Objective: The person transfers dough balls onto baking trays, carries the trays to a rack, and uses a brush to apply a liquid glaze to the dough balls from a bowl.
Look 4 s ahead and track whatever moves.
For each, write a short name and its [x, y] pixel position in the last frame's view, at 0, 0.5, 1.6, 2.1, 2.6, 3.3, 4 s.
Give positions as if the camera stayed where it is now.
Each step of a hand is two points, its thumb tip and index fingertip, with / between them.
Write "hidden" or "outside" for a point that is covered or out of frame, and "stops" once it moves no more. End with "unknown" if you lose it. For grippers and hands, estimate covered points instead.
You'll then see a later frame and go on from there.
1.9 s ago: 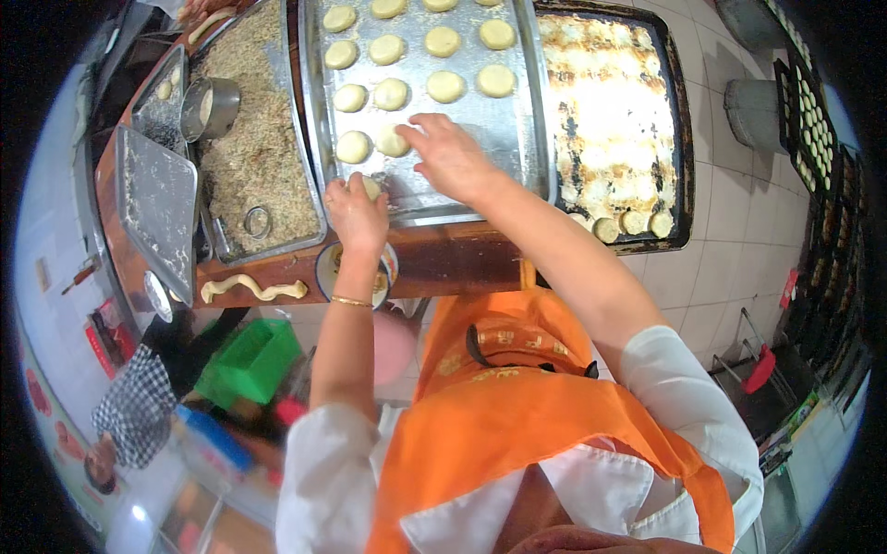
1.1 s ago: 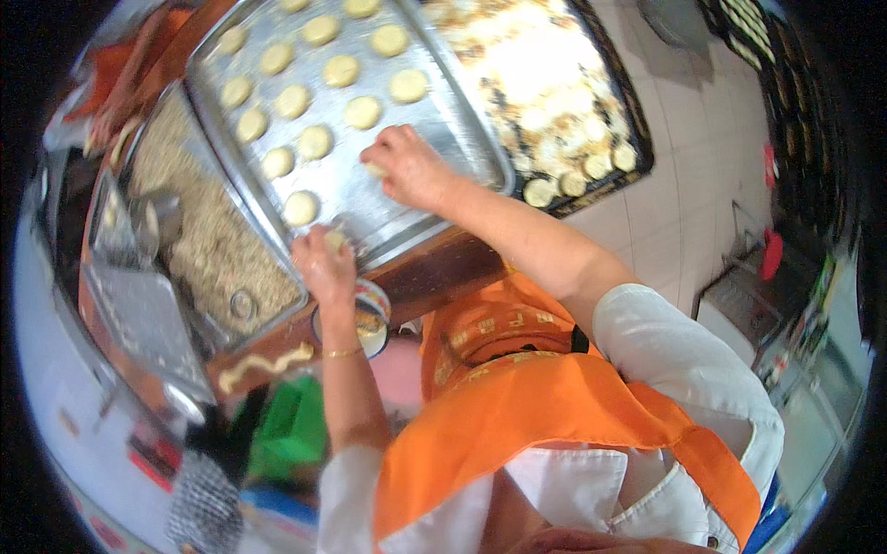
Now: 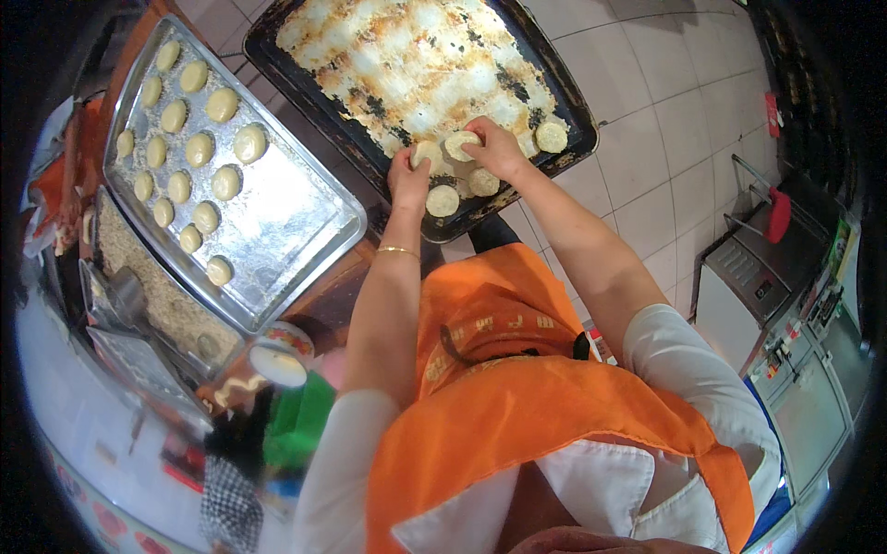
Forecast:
round dough ball: [219, 270] [219, 270] [261, 240] [502, 114] [476, 125] stops
round dough ball: [249, 143] [249, 143] [294, 135] [542, 94] [514, 95] stops
left hand: [426, 158]/[409, 145] [376, 228]/[355, 201] [268, 235]/[268, 200] [502, 119]/[483, 109] [477, 149]/[465, 123] [453, 156]/[432, 114] [230, 232]/[210, 219]
right hand: [466, 148]/[468, 129] [411, 119]/[402, 90] [329, 113]/[306, 98] [541, 101]/[546, 86] [525, 104]/[516, 77] [472, 103]/[456, 69] [247, 196]/[223, 194]

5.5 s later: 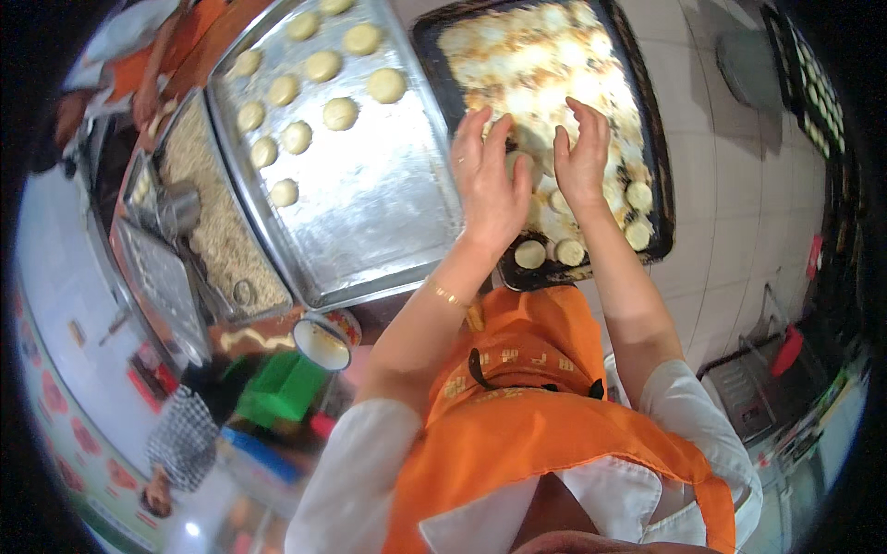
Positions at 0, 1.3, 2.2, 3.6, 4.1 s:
round dough ball: [284, 193] [520, 150] hidden hidden hidden
round dough ball: [385, 86] [593, 130] [630, 155] stops
round dough ball: [263, 151] [263, 151] [263, 151] [514, 107] hidden
round dough ball: [340, 114] [340, 114] [340, 114] [579, 119] hidden
left hand: [514, 165]/[501, 129] [526, 154]/[521, 136] [431, 157]/[408, 123] [517, 116]/[500, 103] [519, 113]/[493, 85]
right hand: [562, 130]/[569, 104] [586, 133]/[593, 117] [520, 114]/[515, 80] [567, 119]/[578, 105] [564, 102]/[572, 83]

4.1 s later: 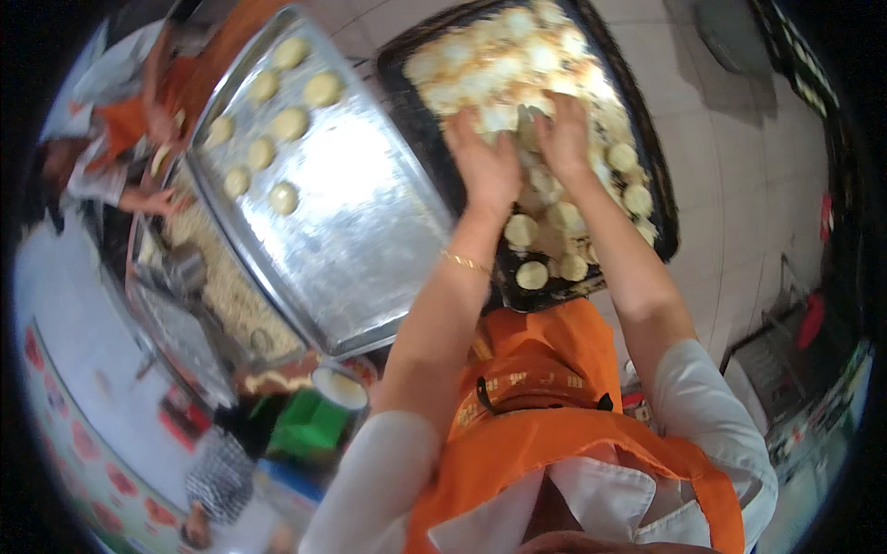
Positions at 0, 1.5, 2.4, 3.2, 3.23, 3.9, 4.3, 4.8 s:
round dough ball: [283, 198] [529, 128] hidden [570, 117] stops
round dough ball: [323, 90] [600, 105] hidden [610, 109] stops
round dough ball: [237, 181] [237, 181] [237, 181] [264, 201] [267, 201] [455, 112] stops
round dough ball: [290, 123] [290, 123] [290, 123] [304, 137] [309, 136] [510, 102] [508, 99] [505, 96]
left hand: [497, 136]/[464, 111] [535, 128]/[522, 112] [372, 155]/[336, 131] [268, 202]/[264, 189] [268, 201]/[268, 184] [458, 119]/[441, 109] [418, 98]/[395, 66] [290, 152]/[274, 131]
right hand: [543, 115]/[548, 92] [599, 98]/[598, 90] [450, 99]/[433, 69] [314, 144]/[313, 118] [322, 134]/[319, 113] [509, 106]/[518, 89] [483, 60]/[478, 32] [313, 57]/[291, 49]

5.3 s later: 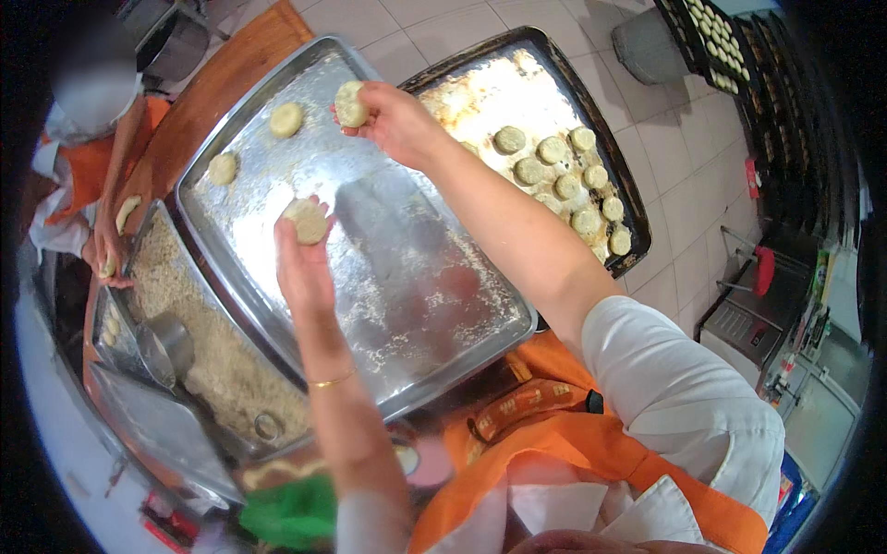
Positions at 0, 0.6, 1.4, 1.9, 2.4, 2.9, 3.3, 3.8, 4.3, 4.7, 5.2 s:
round dough ball: [305, 220] [529, 117] stops
round dough ball: [352, 104] [557, 106] stops
round dough ball: [223, 168] [223, 168] [223, 168] [226, 164] [264, 205] [442, 101] [421, 123] [444, 116] stops
round dough ball: [286, 119] [286, 119] [286, 119] [275, 120] [288, 146] [497, 87] [469, 100] [477, 99] stops
left hand: [287, 220]/[297, 201] [525, 121]/[504, 112] [486, 126]/[481, 113] [238, 169]/[218, 147] [256, 203]/[255, 193] [442, 101]/[429, 97] [416, 129]/[410, 122] [522, 154]/[493, 135] [443, 352]/[432, 329] [435, 411]/[424, 394] [473, 455]/[462, 441]
right hand: [357, 93]/[341, 89] [555, 108]/[562, 97] [533, 76]/[531, 53] [294, 128]/[267, 125] [288, 149]/[278, 132] [494, 87]/[497, 79] [470, 95]/[467, 84] [638, 225]/[638, 221] [562, 255]/[563, 232] [554, 257]/[541, 245] [615, 268]/[610, 249]

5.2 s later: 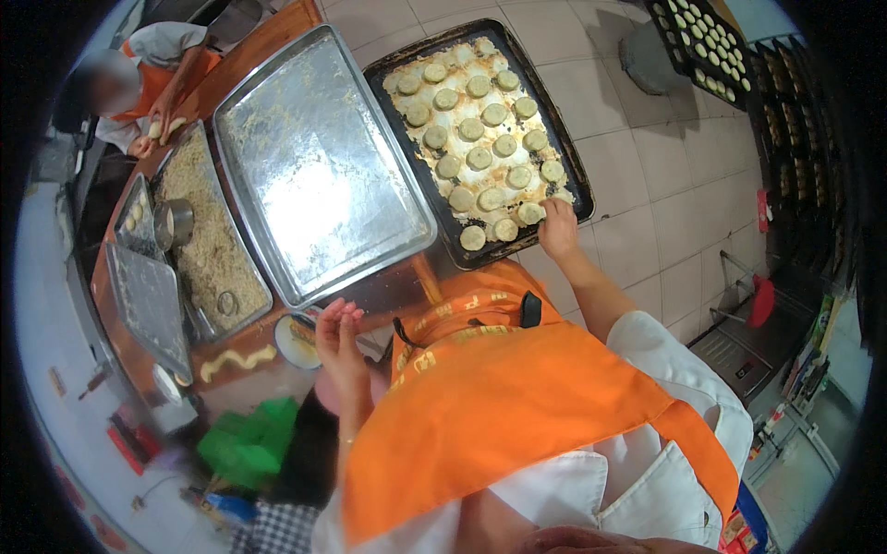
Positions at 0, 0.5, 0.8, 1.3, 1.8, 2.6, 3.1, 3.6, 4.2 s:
round dough ball: hidden hidden [136, 214] [136, 214] [136, 214] [152, 195] [150, 198] [137, 206] [187, 210]
round dough ball: hidden hidden [135, 214] [135, 214] [135, 214] [135, 214] [138, 210] [147, 206] [179, 194]
left hand: [344, 315]/[341, 303] [306, 331]/[304, 317] [296, 369]/[290, 357] [340, 392]/[332, 383] [176, 291]/[166, 288] [161, 197]/[147, 194] [156, 195]/[150, 199] [138, 203]/[143, 205] [181, 219]/[210, 191]
right hand: [549, 224]/[544, 204] [563, 284]/[565, 261] [553, 260]/[550, 239] [534, 224]/[528, 203] [534, 240]/[527, 222] [529, 297]/[523, 274] [507, 294]/[503, 278] [489, 279]/[483, 262] [352, 185]/[354, 176]

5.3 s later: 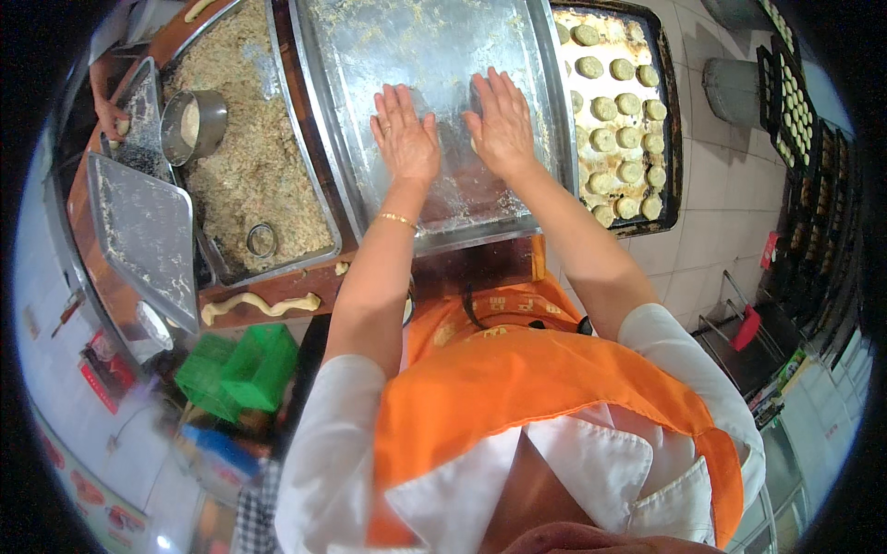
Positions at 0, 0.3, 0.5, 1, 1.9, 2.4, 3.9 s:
round dough ball: hidden hidden hidden [425, 148] [599, 62] [613, 37] [610, 37]
round dough ball: hidden hidden hidden [481, 139] [661, 115] [678, 115] [639, 37]
left hand: [428, 115]/[400, 88] [431, 119]/[410, 88] [432, 115]/[409, 85] [436, 161]/[416, 125] [588, 64]/[577, 52] [603, 41]/[594, 26] [516, 210]/[499, 202]
right hand: [471, 117]/[479, 82] [457, 125]/[460, 86] [453, 121]/[455, 82] [495, 156]/[479, 132] [654, 117]/[652, 104] [675, 118]/[679, 108] [664, 178]/[672, 179]

